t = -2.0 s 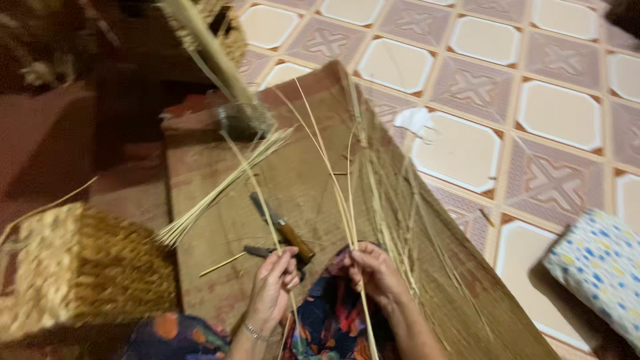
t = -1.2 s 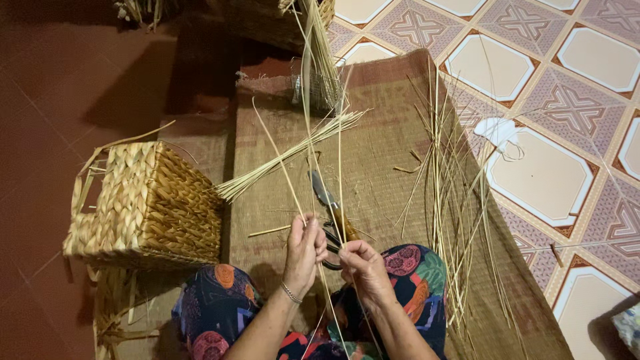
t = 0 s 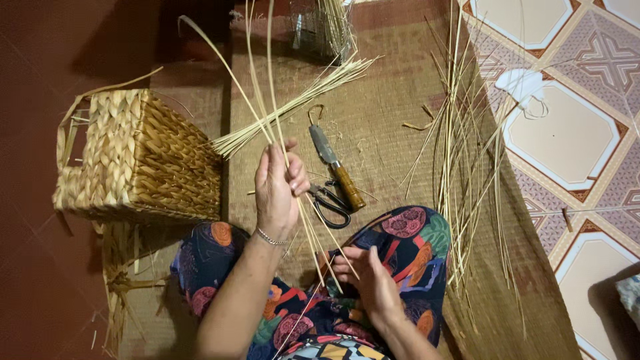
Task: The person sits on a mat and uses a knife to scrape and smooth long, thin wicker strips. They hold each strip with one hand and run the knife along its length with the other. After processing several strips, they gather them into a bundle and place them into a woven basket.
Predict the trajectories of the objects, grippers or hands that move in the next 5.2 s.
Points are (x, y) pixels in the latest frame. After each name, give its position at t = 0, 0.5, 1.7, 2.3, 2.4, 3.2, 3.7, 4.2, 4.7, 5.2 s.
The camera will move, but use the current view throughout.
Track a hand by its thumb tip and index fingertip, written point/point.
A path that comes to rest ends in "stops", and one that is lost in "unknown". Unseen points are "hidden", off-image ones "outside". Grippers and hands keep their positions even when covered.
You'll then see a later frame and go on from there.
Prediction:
bundle of thin wicker strips: (283, 160) (315, 181) (247, 156) (249, 151) (251, 152) stops
left hand: (273, 148)/(294, 144) (321, 182)/(334, 179) (245, 157)/(255, 153) (248, 156)/(258, 149) (251, 158)/(261, 153) (254, 162)/(265, 158) stops
right hand: (373, 248)/(343, 252) (372, 236)/(341, 229) (430, 236)/(426, 233) (474, 203)/(484, 209) (478, 205)/(483, 209) (480, 206)/(483, 213) (497, 203)/(495, 204) (467, 201)/(470, 206) (489, 196)/(487, 197) (468, 200)/(471, 203)

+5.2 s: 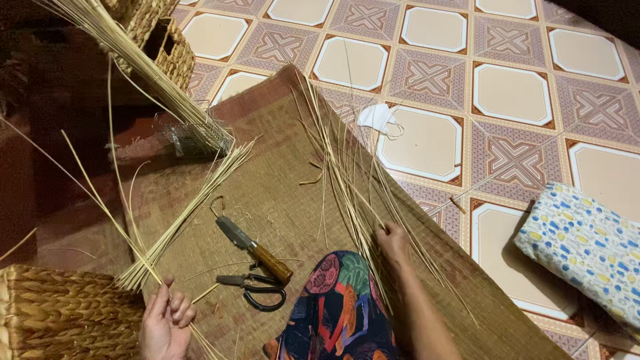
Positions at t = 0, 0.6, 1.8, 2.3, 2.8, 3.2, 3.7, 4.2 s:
bundle of thin wicker strips: (158, 279) (161, 278) (159, 284) (156, 286) (160, 278) (198, 261) (244, 274) (240, 151)
loose thin wicker strips: (355, 195) (368, 200) (368, 199) (366, 204) (362, 202) (364, 217) stops
left hand: (160, 289)/(173, 280) (165, 288)/(178, 280) (163, 288)/(174, 280) (160, 290)/(173, 283) (166, 283)/(178, 275) (201, 259)/(213, 250) (229, 261)/(236, 251) (244, 166)/(246, 149)
right hand: (378, 228)/(383, 229) (399, 228)/(399, 232) (384, 231)/(385, 237) (363, 243)/(368, 246) (378, 236)/(369, 230) (298, 267)/(290, 263) (258, 327)/(252, 331) (262, 234)/(254, 237)

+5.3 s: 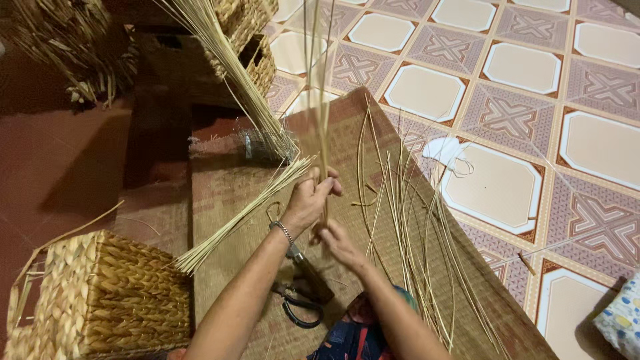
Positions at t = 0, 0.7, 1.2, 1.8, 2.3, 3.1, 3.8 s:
bundle of thin wicker strips: (323, 160) (324, 235) (297, 224) (301, 225) (305, 226) stops
left hand: (330, 178)/(337, 178) (325, 228)/(330, 230) (299, 230)/(309, 228) (307, 233)/(314, 231) (312, 236)/(317, 233) (316, 233)/(321, 228) (317, 225)/(319, 227)
right hand: (319, 227)/(312, 229) (320, 271)/(312, 275) (367, 235)/(369, 236) (381, 239)/(386, 241) (374, 250)/(379, 246) (364, 206)/(365, 202) (316, 245)/(320, 251)

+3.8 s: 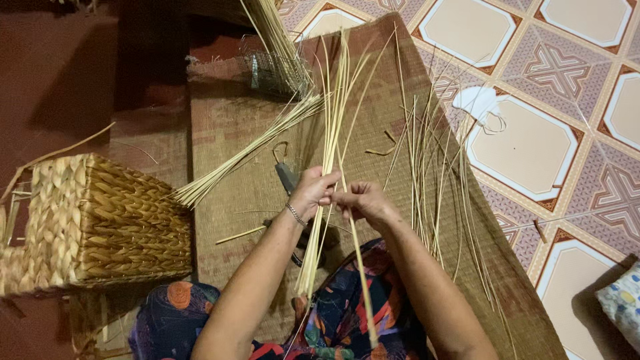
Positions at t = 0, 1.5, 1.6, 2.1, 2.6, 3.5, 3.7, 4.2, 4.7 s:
bundle of thin wicker strips: (327, 170) (314, 137) (312, 137) (309, 138) (315, 142) (320, 140) (331, 158) (327, 168) (328, 172)
loose thin wicker strips: (430, 185) (430, 185) (430, 185) (430, 185) (430, 185) (430, 185) (430, 185) (438, 195) (443, 194)
left hand: (340, 172)/(340, 174) (315, 132)/(327, 139) (314, 130)/(324, 138) (318, 131)/(325, 137) (322, 138)/(329, 135) (324, 142)/(336, 152) (338, 162)/(348, 172) (331, 174)/(342, 181) (332, 176)/(343, 184)
right hand: (336, 194)/(340, 200) (348, 236)/(321, 247) (342, 253)/(324, 266) (323, 303)/(327, 301) (354, 259)/(346, 266) (424, 211)/(414, 210) (440, 204)/(442, 204) (448, 206)/(449, 208) (464, 206)/(464, 206)

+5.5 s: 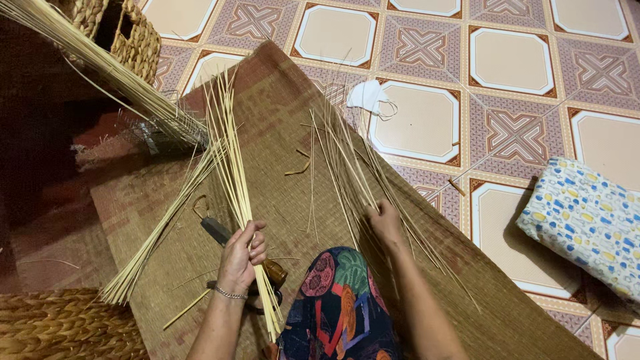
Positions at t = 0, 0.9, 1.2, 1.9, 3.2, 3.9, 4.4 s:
bundle of thin wicker strips: (244, 218) (241, 221) (244, 222) (232, 222) (248, 199) (246, 159) (216, 86)
loose thin wicker strips: (366, 195) (396, 188) (392, 193) (382, 164) (271, 176) hidden hidden
left hand: (249, 223)/(263, 226) (247, 226)/(261, 228) (248, 226)/(263, 230) (238, 229)/(251, 231) (252, 216)/(259, 210) (261, 225)/(261, 213) (248, 157)/(256, 148)
right hand: (367, 208)/(372, 211) (396, 197)/(399, 198) (385, 209)/(401, 198) (370, 173)/(372, 176) (259, 188)/(256, 176) (224, 146)/(216, 144) (168, 99)/(162, 91)

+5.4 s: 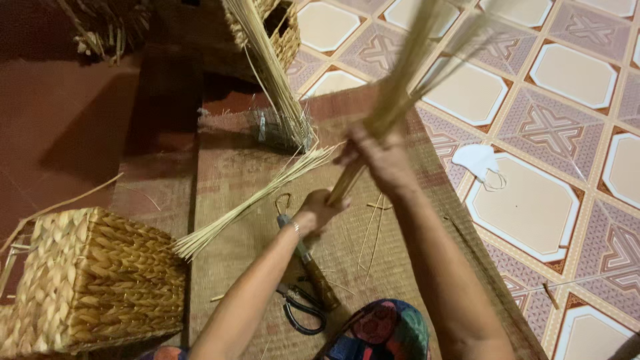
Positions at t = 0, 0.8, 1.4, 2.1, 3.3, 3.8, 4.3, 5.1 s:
bundle of thin wicker strips: (378, 130) (374, 213) (369, 207) (385, 181) (371, 198) (382, 200) (344, 205) (272, 191)
left hand: (347, 204)/(341, 207) (283, 270)/(286, 279) (263, 270)/(266, 277) (237, 198)/(243, 195) (273, 243)/(273, 246) (236, 259)/(237, 259) (314, 229)/(300, 190) (266, 200)/(269, 211)
right hand: (349, 133)/(343, 141) (385, 191)/(379, 193) (375, 189)/(374, 195) (391, 161)/(391, 168) (373, 182)/(373, 186) (395, 179)/(391, 187) (342, 193)/(344, 195) (303, 274)/(314, 253)

